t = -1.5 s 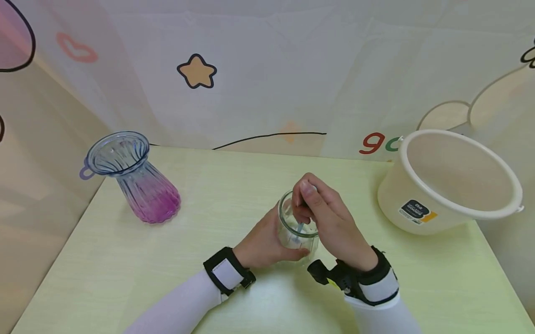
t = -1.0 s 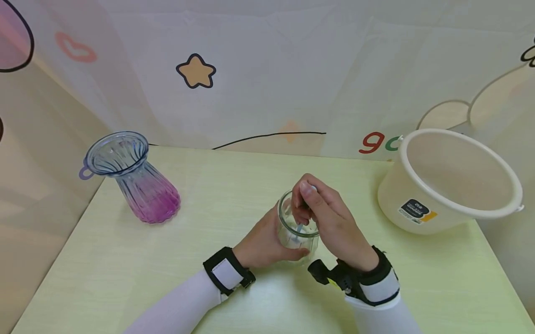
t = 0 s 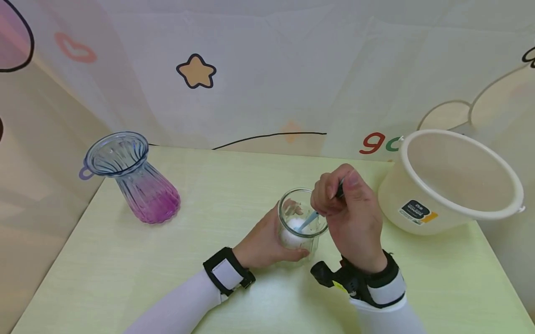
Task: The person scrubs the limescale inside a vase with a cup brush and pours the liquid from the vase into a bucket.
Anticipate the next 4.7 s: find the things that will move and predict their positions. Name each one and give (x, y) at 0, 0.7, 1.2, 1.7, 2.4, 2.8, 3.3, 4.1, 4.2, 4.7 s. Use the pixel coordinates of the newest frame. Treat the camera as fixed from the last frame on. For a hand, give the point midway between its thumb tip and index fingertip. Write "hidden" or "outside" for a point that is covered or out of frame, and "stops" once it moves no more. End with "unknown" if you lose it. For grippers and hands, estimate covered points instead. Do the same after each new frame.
cup brush with light blue handle and white sponge head: (313, 216) (298, 223) (299, 223) (313, 215) (317, 211) (301, 217) (302, 216) (322, 207) (325, 207) (334, 208)
right hand: (338, 184) (303, 191) (302, 192) (337, 187) (348, 185) (320, 187) (317, 188) (355, 187) (360, 188) (377, 192)

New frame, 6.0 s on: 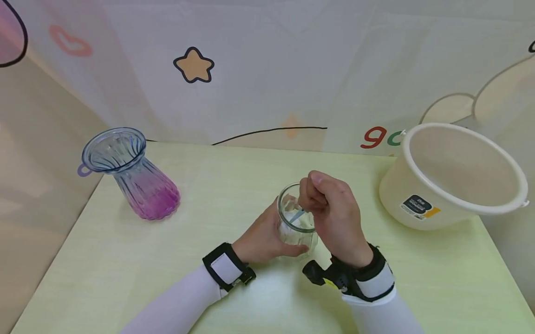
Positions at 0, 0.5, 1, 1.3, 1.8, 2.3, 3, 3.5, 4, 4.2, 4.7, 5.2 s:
cup brush with light blue handle and white sponge head: (301, 212) (325, 206) (318, 207) (308, 208) (301, 209) (316, 208) (318, 207) (312, 207) (310, 206) (312, 205) (319, 208) (314, 207)
right hand: (319, 189) (358, 190) (342, 192) (321, 190) (310, 192) (338, 190) (339, 191) (322, 184) (316, 182) (325, 183) (337, 197) (321, 188)

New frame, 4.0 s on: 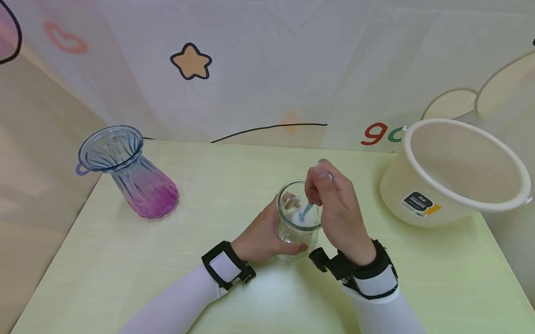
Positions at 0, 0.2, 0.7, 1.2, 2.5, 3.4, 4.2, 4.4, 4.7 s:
cup brush with light blue handle and white sponge head: (309, 205) (311, 204) (318, 207) (313, 206) (311, 206) (309, 211) (314, 204) (318, 203) (321, 203)
right hand: (316, 180) (324, 182) (337, 195) (321, 187) (327, 181) (314, 181) (336, 177) (345, 178) (348, 182)

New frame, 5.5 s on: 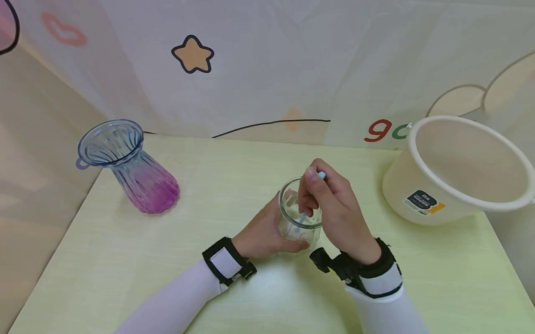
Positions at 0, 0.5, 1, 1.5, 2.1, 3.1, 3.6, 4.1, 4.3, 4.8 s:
cup brush with light blue handle and white sponge head: (305, 210) (310, 207) (329, 198) (316, 204) (303, 209) (321, 195) (318, 198) (298, 206) stops
right hand: (309, 184) (322, 177) (366, 169) (344, 176) (305, 184) (351, 167) (347, 175) (311, 183) (308, 182) (316, 184)

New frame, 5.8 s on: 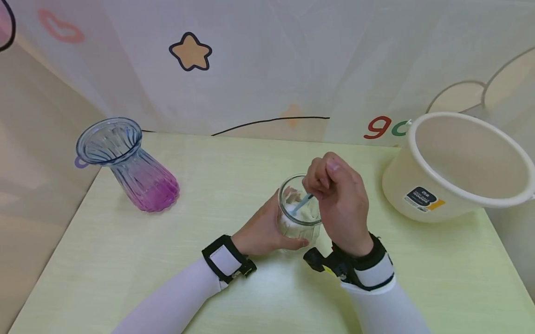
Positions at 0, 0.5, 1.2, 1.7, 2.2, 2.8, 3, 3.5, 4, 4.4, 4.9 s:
cup brush with light blue handle and white sponge head: (307, 199) (298, 203) (319, 198) (320, 200) (306, 203) (305, 205) (312, 204) (319, 199) (310, 201) stops
right hand: (332, 175) (313, 181) (345, 181) (346, 186) (311, 187) (313, 188) (323, 186) (330, 184) (311, 182) (307, 184) (325, 176)

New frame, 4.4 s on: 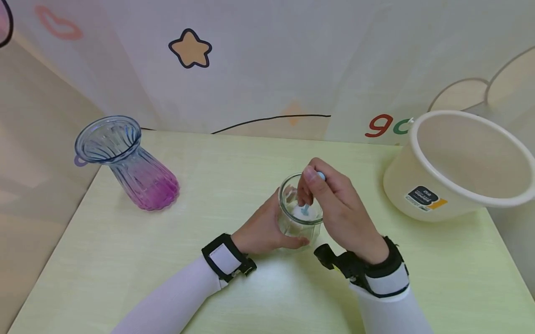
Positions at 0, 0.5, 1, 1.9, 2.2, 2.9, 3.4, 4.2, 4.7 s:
right hand: (308, 183) (326, 176) (328, 175) (308, 177) (321, 174) (333, 180) (315, 173) (322, 171) (340, 173)

